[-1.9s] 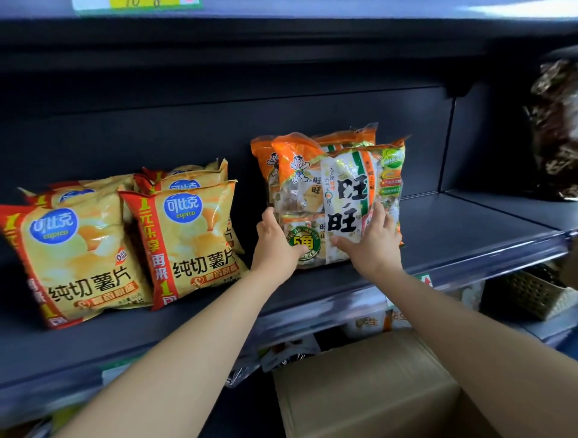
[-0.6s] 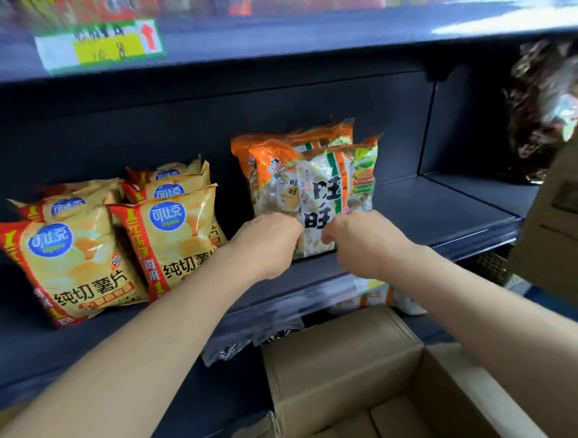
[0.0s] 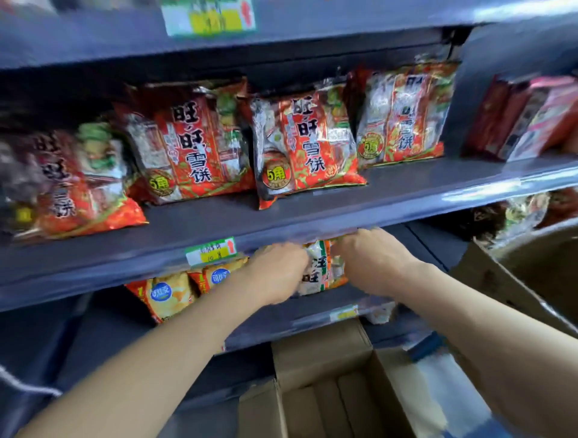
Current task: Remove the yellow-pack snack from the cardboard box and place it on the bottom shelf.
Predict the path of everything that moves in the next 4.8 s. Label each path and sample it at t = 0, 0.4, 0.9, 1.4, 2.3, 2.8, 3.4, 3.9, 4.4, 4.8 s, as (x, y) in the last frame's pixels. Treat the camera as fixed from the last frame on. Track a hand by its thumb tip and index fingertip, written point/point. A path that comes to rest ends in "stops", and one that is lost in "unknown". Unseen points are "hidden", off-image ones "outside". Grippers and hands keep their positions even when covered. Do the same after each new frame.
red snow cracker bag: (68, 181) (68, 181) (68, 181) (66, 182) (85, 179) (82, 178) (71, 174) (80, 187) stops
red snow cracker bag: (304, 143) (304, 143) (304, 143) (304, 143) (304, 143) (304, 143) (304, 143) (304, 147) (310, 154) (309, 150)
left hand: (279, 263)/(300, 259) (168, 208)/(201, 196) (1, 223)/(40, 219) (66, 228)/(87, 209) (101, 217)/(120, 185) (63, 167)/(70, 171) (93, 182)/(111, 172) (254, 178)/(271, 168) (277, 186)/(294, 165) (309, 182)/(318, 169)
right hand: (353, 257)/(332, 253) (304, 183)/(278, 184) (180, 183)/(169, 178) (158, 199)/(156, 190) (164, 194)/(166, 180) (167, 186)/(163, 161) (173, 184)/(177, 171) (310, 179)/(306, 166) (335, 183)/(314, 174) (365, 170)/(348, 164)

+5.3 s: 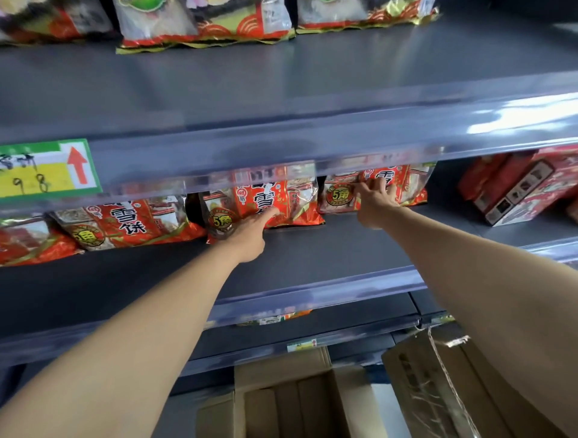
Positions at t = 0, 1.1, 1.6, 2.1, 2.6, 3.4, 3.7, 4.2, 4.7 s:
large pale snow cracker bag: (50, 18) (50, 18) (50, 18) (50, 18) outside outside outside outside outside
left hand: (255, 238)/(277, 207) (253, 282)/(262, 256) outside/(23, 114) outside outside outside outside outside outside
right hand: (373, 215)/(357, 192) (307, 267)/(296, 248) (64, 125)/(121, 120) outside outside outside outside outside outside

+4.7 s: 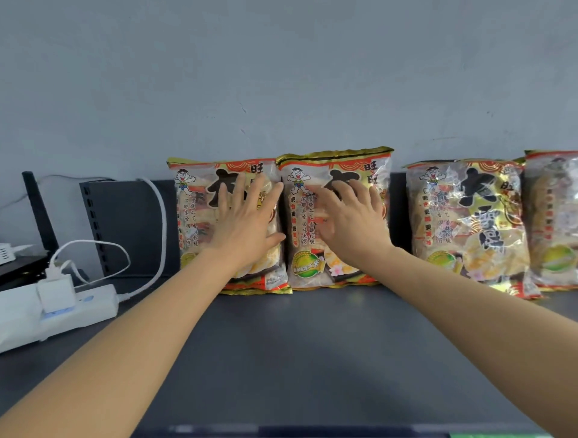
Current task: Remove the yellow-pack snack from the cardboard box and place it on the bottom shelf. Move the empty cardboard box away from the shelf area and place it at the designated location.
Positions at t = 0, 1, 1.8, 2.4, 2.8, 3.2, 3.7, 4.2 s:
large pale snow cracker bag: (230, 226) (245, 225) (245, 225) hidden hidden hidden hidden hidden
large pale snow cracker bag: (336, 219) (320, 215) (320, 215) (320, 215) hidden hidden hidden hidden
large pale snow cracker bag: (468, 226) (476, 215) (520, 220) outside outside hidden hidden hidden
left hand: (286, 230)/(278, 178) (445, 281)/(444, 257) (505, 295)/(514, 286) outside unknown
right hand: (318, 219)/(314, 185) (509, 266)/(492, 264) outside outside unknown

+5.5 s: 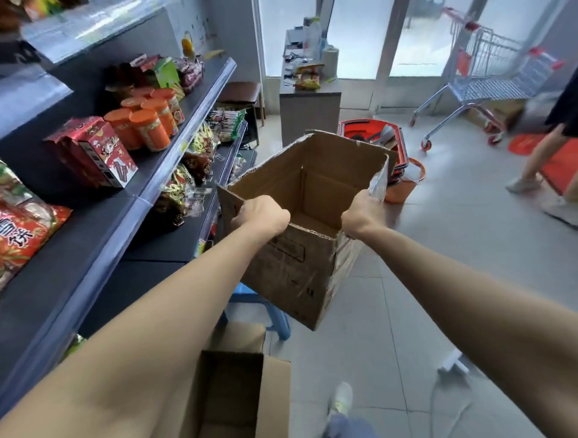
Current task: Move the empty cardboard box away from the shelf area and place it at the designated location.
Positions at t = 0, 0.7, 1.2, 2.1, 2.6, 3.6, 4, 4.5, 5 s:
worn taped cardboard box: (307, 221) (400, 202) (442, 180) (526, 181) (577, 182) outside outside outside outside
left hand: (278, 212)/(268, 215) (401, 168)/(394, 172) (446, 131)/(439, 134) (551, 114)/(541, 116) outside outside outside outside outside
right hand: (350, 211)/(362, 197) (472, 179)/(475, 175) (512, 150)/(513, 152) outside outside outside outside outside outside

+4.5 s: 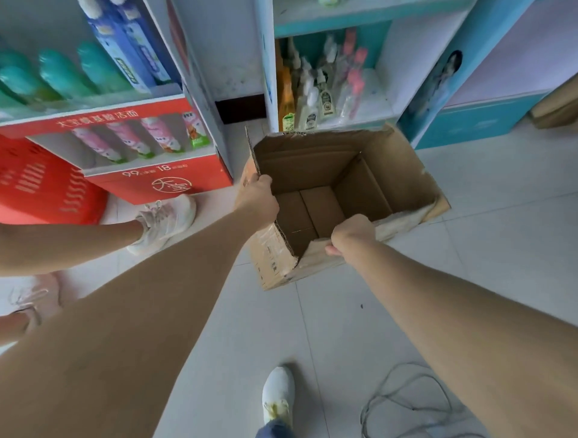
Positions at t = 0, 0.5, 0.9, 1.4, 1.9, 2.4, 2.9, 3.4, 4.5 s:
worn taped cardboard box: (334, 200) (326, 190) (333, 218) stops
left hand: (265, 195)/(269, 179) (252, 204)/(265, 188) (248, 209)/(278, 184) unknown
right hand: (334, 226)/(336, 230) (313, 211)/(315, 207) (333, 216)/(337, 204) unknown

